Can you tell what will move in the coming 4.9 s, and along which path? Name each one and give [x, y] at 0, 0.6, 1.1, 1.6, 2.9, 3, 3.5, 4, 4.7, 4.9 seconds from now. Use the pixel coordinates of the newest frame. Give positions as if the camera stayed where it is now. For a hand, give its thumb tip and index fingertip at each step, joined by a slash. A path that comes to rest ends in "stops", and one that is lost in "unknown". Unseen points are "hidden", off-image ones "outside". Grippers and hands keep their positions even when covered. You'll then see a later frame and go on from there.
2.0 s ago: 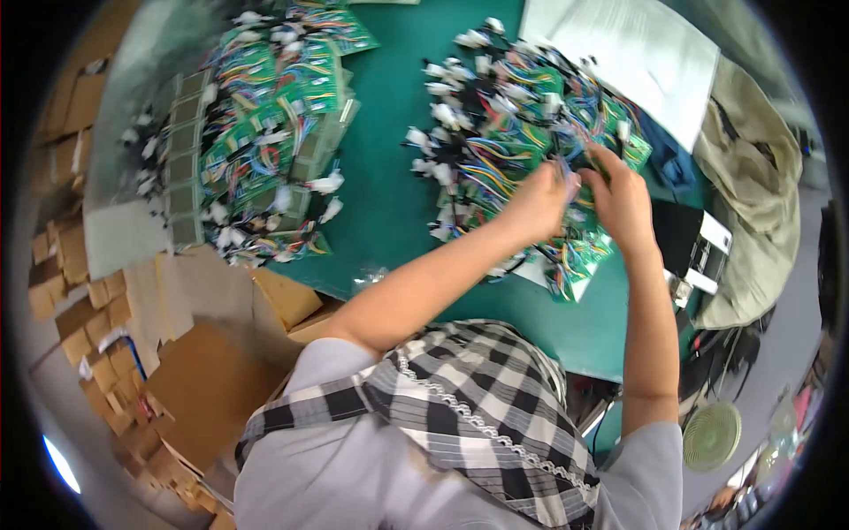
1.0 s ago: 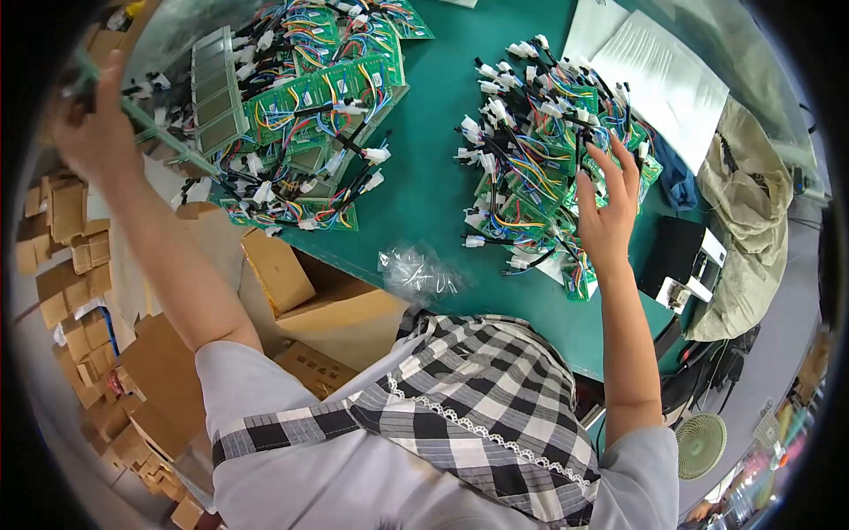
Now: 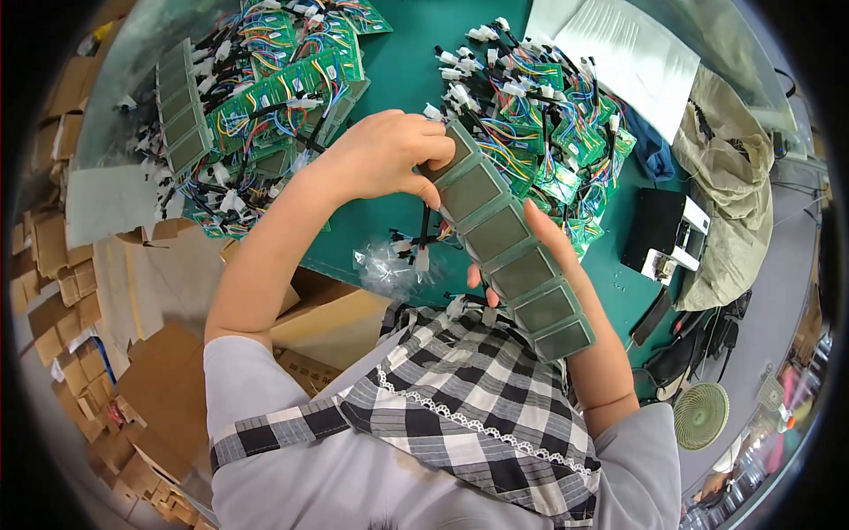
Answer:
long green circuit board strip with LCD panels and wires: [508, 248] [511, 270] [519, 276] [519, 281] [520, 288] [521, 290] [523, 294] [525, 287] [518, 262] [507, 273]
left hand: [435, 204]/[425, 164] [439, 227]/[424, 197] [431, 217]/[426, 207] [431, 221]/[426, 211] [431, 230]/[428, 221] [431, 231]/[427, 223] [434, 234]/[431, 226] [447, 245]/[431, 214] [460, 261]/[449, 241] [461, 263]/[455, 238]
right hand: [531, 197]/[468, 218] [536, 225]/[479, 249] [539, 229]/[485, 251] [536, 234]/[484, 253] [542, 242]/[486, 257] [540, 244]/[484, 262] [541, 248]/[486, 262] [546, 242]/[495, 262] [537, 221]/[495, 225] [516, 228]/[478, 244]

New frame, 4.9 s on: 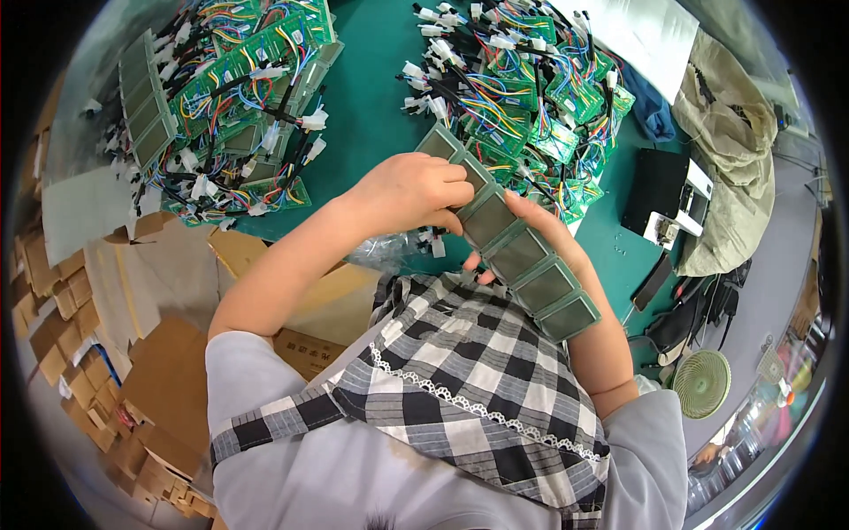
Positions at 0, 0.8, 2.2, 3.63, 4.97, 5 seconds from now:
long green circuit board strip with LCD panels and wires: [505, 238] [509, 244] [518, 221] [508, 226] [500, 229] [500, 229]
left hand: [455, 229]/[447, 203] [452, 221]/[445, 210] [392, 239]/[394, 233] [473, 238]/[472, 225] [473, 241]/[463, 221] [473, 240]/[463, 222]
right hand: [514, 189]/[472, 208] [521, 196]/[481, 213] [535, 178]/[493, 185] [523, 182]/[487, 195] [506, 184]/[473, 206] [506, 184]/[472, 206]

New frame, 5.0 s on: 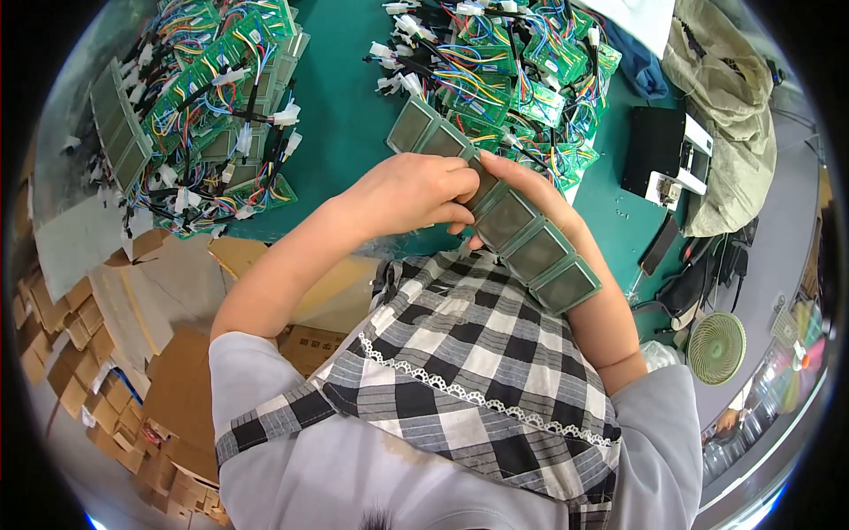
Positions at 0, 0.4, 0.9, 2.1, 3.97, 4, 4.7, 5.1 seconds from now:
long green circuit board strip with LCD panels and wires: [490, 203] [490, 206] [486, 204] [493, 185] [496, 140] [496, 140] [497, 133] [502, 132]
left hand: [463, 217]/[449, 199] [460, 214]/[449, 204] [456, 216]/[450, 193] [503, 236]/[478, 212] [482, 241]/[483, 218] [483, 241]/[482, 218] [525, 222]/[503, 212] [527, 223]/[511, 214]
right hand: [489, 155]/[457, 182] [490, 155]/[456, 184] [486, 154]/[452, 182] [496, 142]/[460, 146] [522, 96]/[461, 108] [521, 96]/[461, 109] [521, 88]/[472, 97] [524, 90]/[475, 98]

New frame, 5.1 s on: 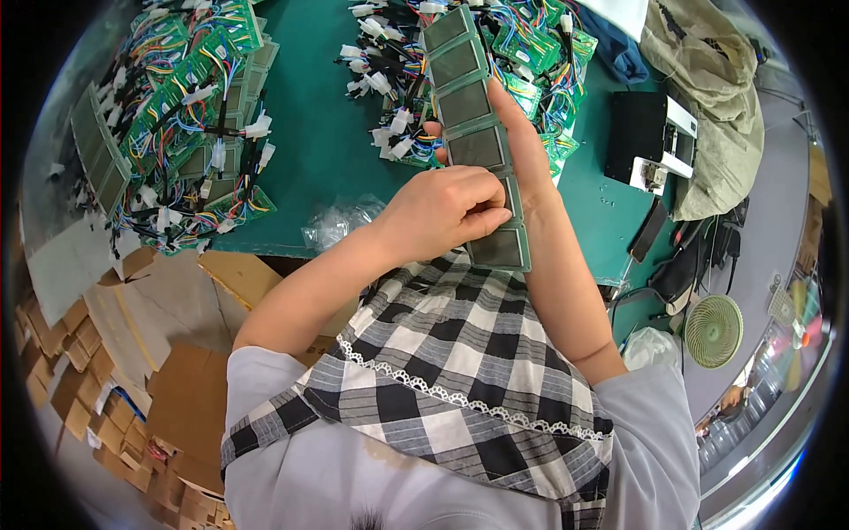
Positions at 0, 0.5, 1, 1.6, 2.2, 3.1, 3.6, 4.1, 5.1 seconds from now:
long green circuit board strip with LCD panels and wires: [472, 127] [471, 132] [470, 133] [470, 132] [472, 135] [474, 142] [550, 145] [548, 157] [511, 123]
crumpled clear plastic film: [340, 223] [340, 223] [340, 223] [340, 223] [340, 223] [340, 223] [340, 223] [360, 231] [359, 188]
left hand: [503, 217]/[487, 209] [496, 219]/[481, 212] [495, 221]/[478, 217] [519, 233]/[477, 209] [499, 219]/[484, 213] [503, 227]/[476, 209] [351, 214]/[347, 213] [350, 247]/[330, 218] [483, 280]/[496, 250]
right hand: [493, 83]/[444, 94] [495, 87]/[449, 93] [492, 89]/[445, 97] [493, 85]/[443, 97] [495, 89]/[446, 97] [497, 96]/[449, 100] [582, 103]/[522, 89] [589, 128]/[534, 95] [538, 88]/[481, 69]

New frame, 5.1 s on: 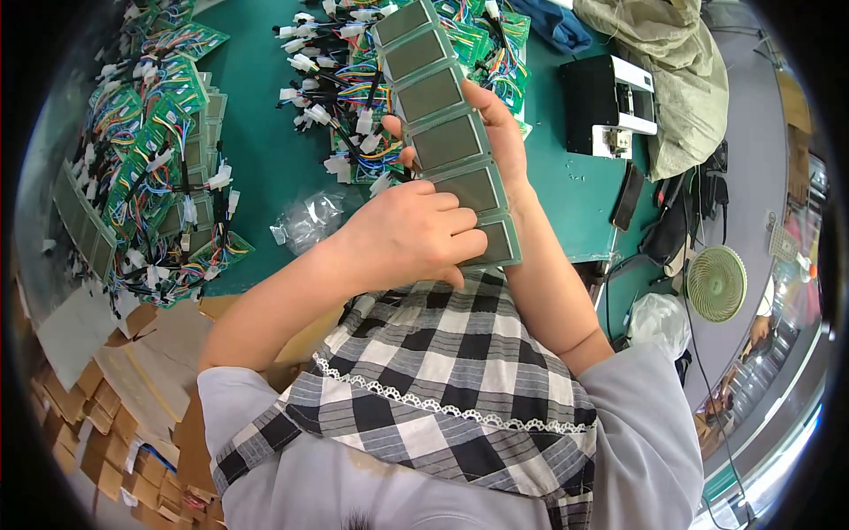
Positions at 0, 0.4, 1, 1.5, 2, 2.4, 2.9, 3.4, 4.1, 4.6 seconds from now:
long green circuit board strip with LCD panels and wires: [443, 122] [440, 113] [429, 139] [417, 248] [414, 211] [403, 225] [395, 264] [421, 243] [426, 233] [431, 175]
crumpled clear plastic film: [312, 219] [312, 219] [335, 232] [306, 232] stops
left hand: [451, 281]/[454, 250] [457, 275]/[451, 244] [325, 256]/[325, 246] [380, 268]/[416, 246] [397, 207]/[412, 187] [384, 217]/[398, 191] [391, 221]/[400, 204] [402, 228]/[413, 241] [402, 225]/[408, 240] [416, 180]/[419, 191]
right hand: [465, 81]/[407, 77] [463, 71]/[405, 68] [452, 98]/[394, 108] [446, 355]/[393, 335] [435, 117]/[448, 92] [419, 123]/[430, 96] [444, 122]/[450, 93] [451, 119]/[450, 85] [451, 105]/[467, 69] [449, 103]/[446, 71]

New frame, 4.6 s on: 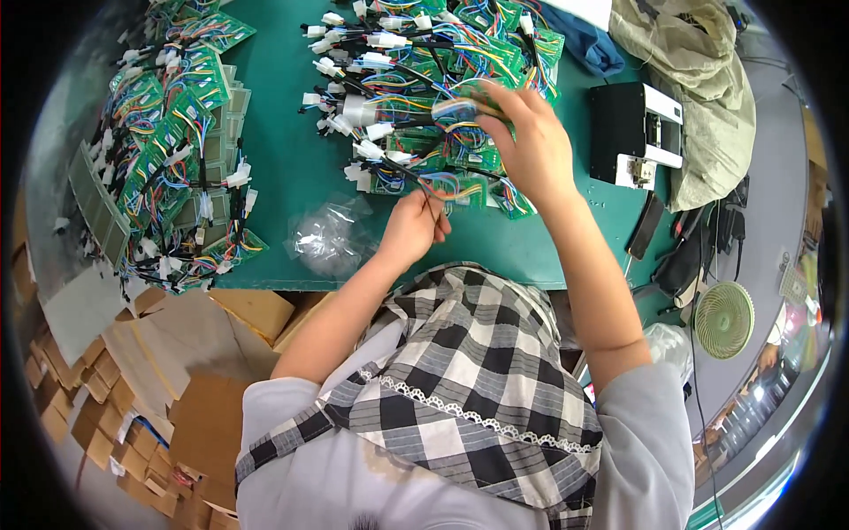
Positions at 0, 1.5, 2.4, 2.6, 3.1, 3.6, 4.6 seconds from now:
long green circuit board strip with LCD panels and wires: [97, 205] [320, 144] [478, 227] [479, 231] [483, 241] [487, 248] [489, 255]
left hand: [442, 195]/[444, 205] [329, 191]/[225, 98] [377, 207]/[356, 184] [376, 203]/[353, 191] [369, 213]/[361, 204] [374, 221]/[367, 213] [393, 237]/[377, 211]
right hand: [483, 124]/[484, 91] [428, 95]/[375, 31] [454, 166]/[405, 183] [455, 176]/[405, 192] [455, 188]/[407, 202] [463, 194]/[411, 211] [468, 209]/[419, 219]

